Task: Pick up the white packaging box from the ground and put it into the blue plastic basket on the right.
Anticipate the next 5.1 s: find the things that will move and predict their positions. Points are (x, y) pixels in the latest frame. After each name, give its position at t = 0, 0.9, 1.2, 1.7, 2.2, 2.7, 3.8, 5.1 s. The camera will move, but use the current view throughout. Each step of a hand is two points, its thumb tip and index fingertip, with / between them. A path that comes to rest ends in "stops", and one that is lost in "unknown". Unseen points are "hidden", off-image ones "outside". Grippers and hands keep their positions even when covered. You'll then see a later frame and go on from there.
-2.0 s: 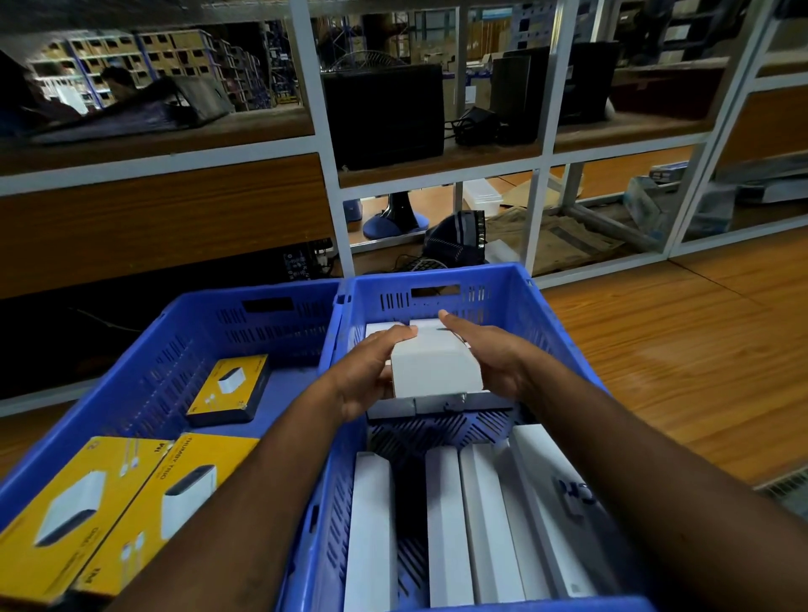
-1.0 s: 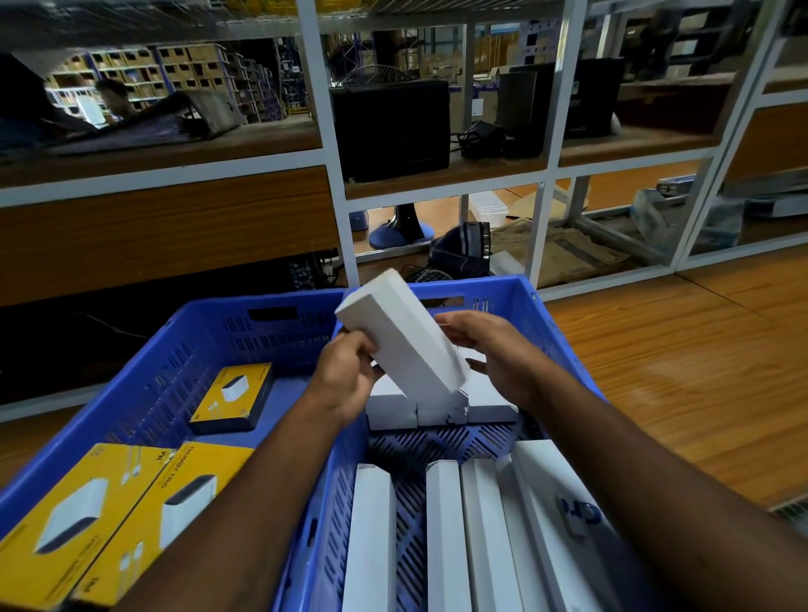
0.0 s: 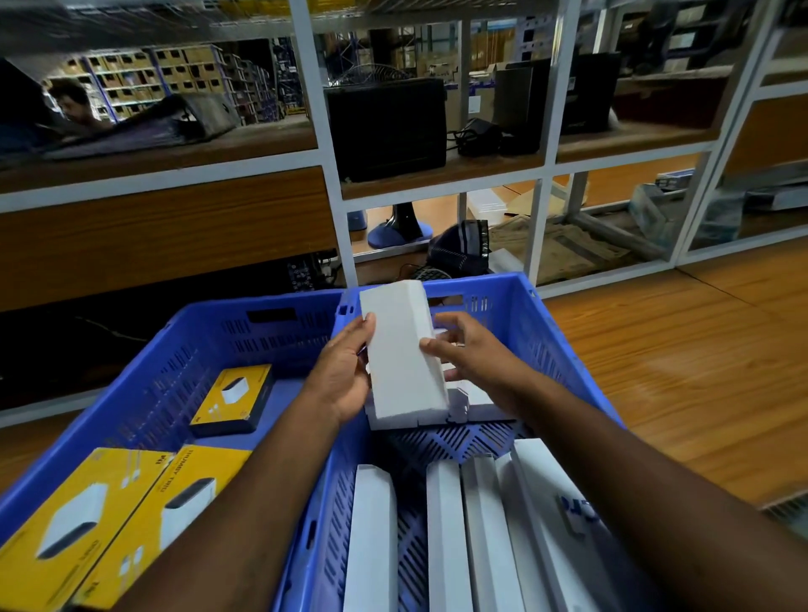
white packaging box: (403, 351) (473, 337) (472, 350) (478, 358) (477, 352) (475, 368) stops
white packaging box: (447, 536) (447, 536) (447, 536) (447, 536) (447, 536) (447, 536) (431, 415) (426, 362)
left hand: (375, 318)/(382, 320) (397, 326)/(388, 321) (398, 330)/(392, 324) (398, 333)/(394, 326) (399, 335)/(398, 329) (356, 313)/(361, 306) (396, 334)/(384, 316) (421, 333)/(408, 323)
right hand: (418, 341)/(427, 321) (453, 361)/(478, 341) (459, 365)/(490, 348) (481, 403)/(481, 373) (480, 388)/(468, 383) (436, 387)/(446, 384) (436, 351)/(444, 347) (469, 314)/(469, 323)

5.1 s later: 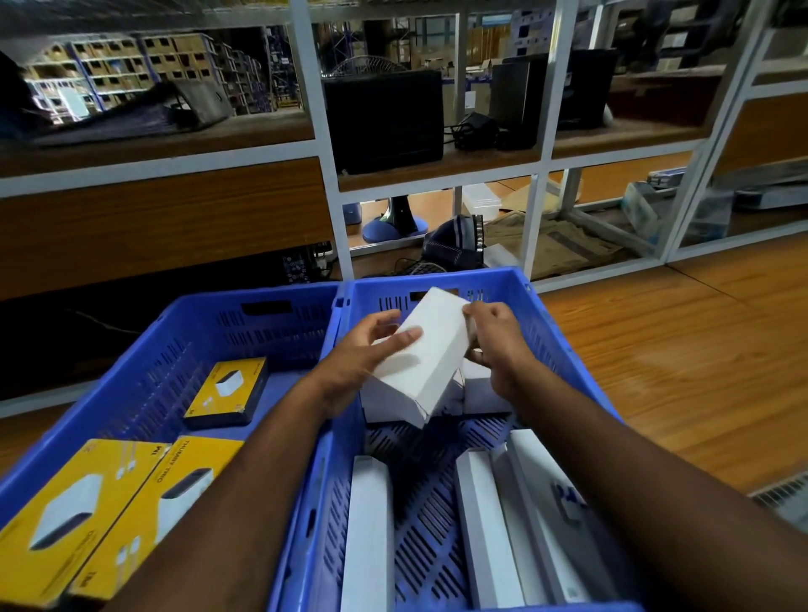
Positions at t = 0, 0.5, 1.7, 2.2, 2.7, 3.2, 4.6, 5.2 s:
white packaging box: (424, 353) (420, 312) (389, 354) (368, 347) (360, 354) (376, 354) stops
white packaging box: (369, 534) (369, 534) (369, 534) (369, 534) (369, 534) (377, 536) (426, 349) (395, 324)
left hand: (419, 324)/(406, 315) (379, 311)/(357, 300) (343, 308)/(339, 309) (345, 313)/(345, 314) (347, 313)/(349, 316) (349, 314)/(352, 319) (413, 345)/(417, 340) (326, 287)/(356, 290)
right hand: (466, 306)/(467, 316) (468, 320)/(467, 317) (405, 359)/(426, 356) (401, 378)/(402, 350) (390, 385)/(398, 378) (354, 481)/(378, 466) (452, 302)/(453, 301) (444, 324)/(437, 321)

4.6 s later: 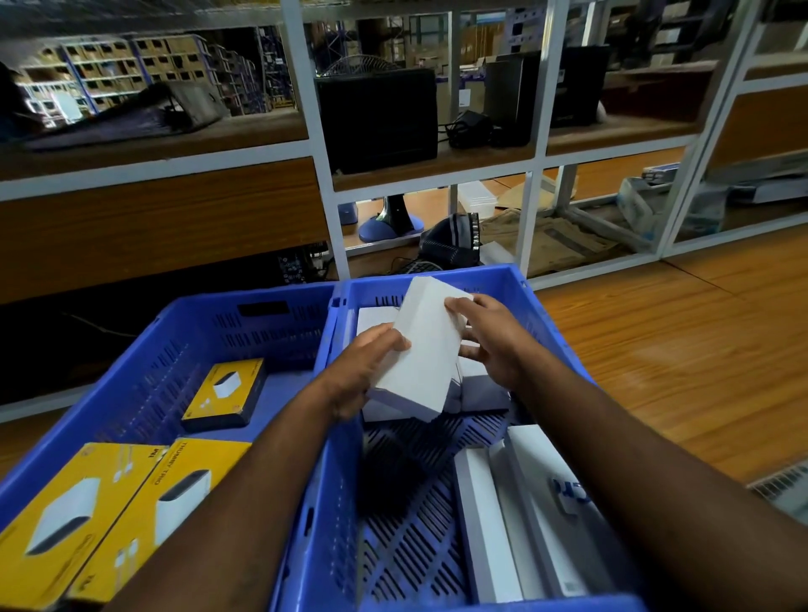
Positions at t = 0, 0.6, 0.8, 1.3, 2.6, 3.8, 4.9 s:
white packaging box: (422, 347) (391, 322) (396, 328) (418, 334) (420, 341) (424, 320) (424, 320)
white packaging box: (486, 525) (486, 525) (486, 525) (486, 525) (486, 525) (483, 528) (437, 357)
left hand: (409, 343)/(413, 338) (321, 287)/(351, 289) (351, 294)/(335, 288) (373, 306)/(365, 305) (376, 305)/(382, 307) (358, 303)/(371, 306) (407, 325)/(405, 319)
right hand: (447, 300)/(449, 299) (440, 322)/(432, 319) (431, 322)/(420, 326) (429, 314)/(420, 324) (424, 358)/(443, 356) (443, 470)/(453, 455) (452, 315)/(452, 315)

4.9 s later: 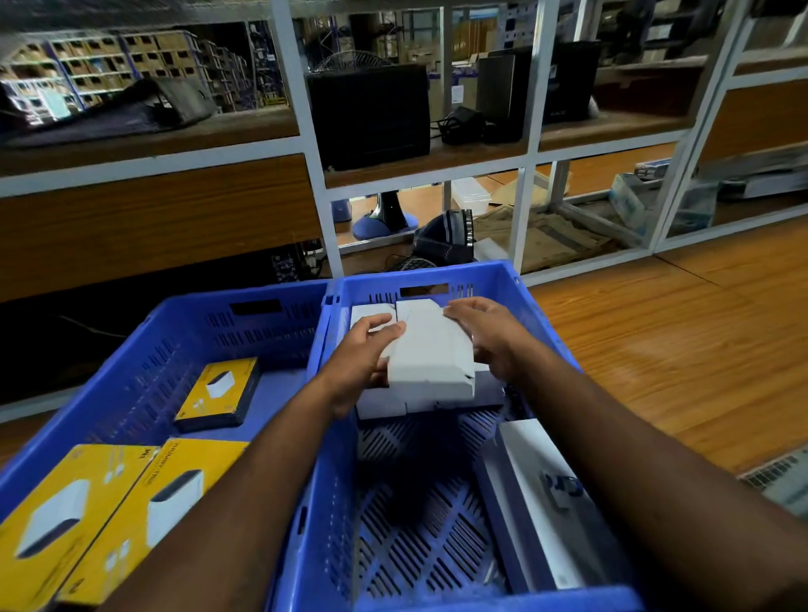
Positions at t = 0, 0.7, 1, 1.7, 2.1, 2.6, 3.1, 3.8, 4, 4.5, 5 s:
white packaging box: (431, 353) (408, 309) (414, 307) (408, 344) (410, 336) (389, 324) (410, 304) (458, 324) (458, 324) (456, 329) (451, 338)
left hand: (400, 321)/(398, 316) (389, 303)/(398, 314) (402, 319)/(404, 310) (403, 330)/(420, 328) (397, 318)/(399, 322) (382, 319)/(354, 305) (385, 311)/(355, 298) (389, 316)/(383, 311) (389, 316)/(386, 312) (391, 319)/(395, 320) (389, 317)/(393, 319)
right hand: (445, 311)/(445, 312) (428, 328)/(426, 374) (428, 323)/(425, 352) (451, 275)/(448, 294) (437, 283)/(434, 294) (392, 347)/(432, 291) (405, 344)/(419, 290) (448, 347)/(466, 330) (457, 361)/(467, 325) (457, 356)/(464, 332) (454, 366)/(465, 348)

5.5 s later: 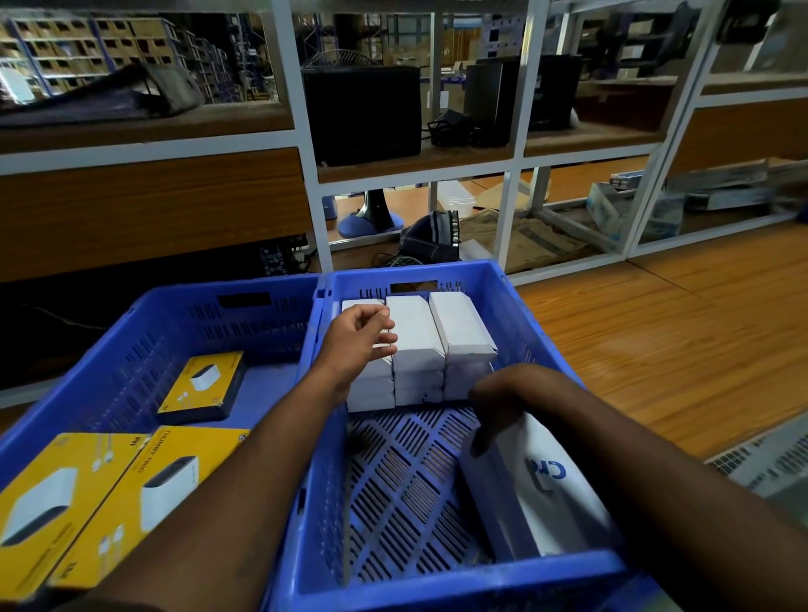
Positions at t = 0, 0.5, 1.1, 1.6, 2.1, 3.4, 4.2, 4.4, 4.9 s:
white box with blue logo: (545, 482) (530, 484) (427, 386) (398, 326) (416, 279) (384, 387) (370, 452) stops
left hand: (384, 309)/(389, 312) (387, 312)/(390, 315) (438, 373)/(435, 367) (385, 314)/(412, 324) (373, 287)/(407, 300) (367, 291)/(347, 278) (330, 291)/(326, 285) (334, 291)/(329, 284) (344, 296)/(347, 293)
right hand: (468, 447)/(505, 426) (442, 429)/(469, 420) (441, 287)/(449, 320) (454, 324)/(437, 269) (420, 314)/(424, 304) (389, 415)/(388, 403) (389, 461)/(398, 451) (396, 457)/(405, 448) (439, 348)/(439, 328)

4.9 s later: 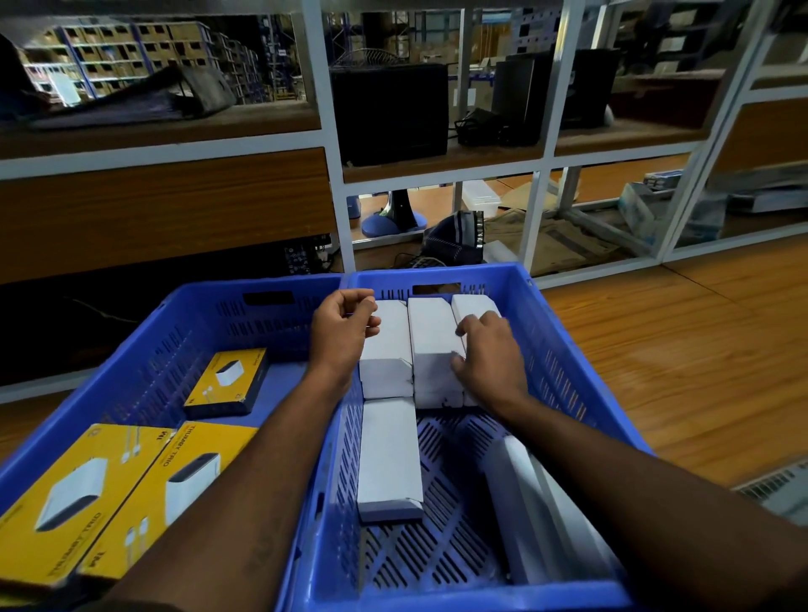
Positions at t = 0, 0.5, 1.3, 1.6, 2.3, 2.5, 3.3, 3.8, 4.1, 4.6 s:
white packaging box: (520, 511) (520, 511) (470, 452) (455, 391) (432, 319) (436, 320) (443, 361) (438, 321) (448, 325) (421, 315)
left hand: (366, 298)/(369, 295) (381, 304)/(386, 302) (396, 312)/(398, 310) (434, 338)/(420, 330) (402, 312)/(430, 345) (403, 304)/(429, 340) (433, 343)/(438, 319) (400, 301)/(374, 288) (409, 307)/(402, 304) (394, 308)/(392, 300)
right hand: (461, 354)/(461, 332) (465, 349)/(471, 335) (444, 401)/(448, 385) (455, 334)/(456, 330) (438, 349)/(434, 331) (441, 345)/(437, 336) (468, 295)/(469, 296) (486, 295)/(487, 292) (491, 282)/(503, 283) (429, 333)/(450, 314)

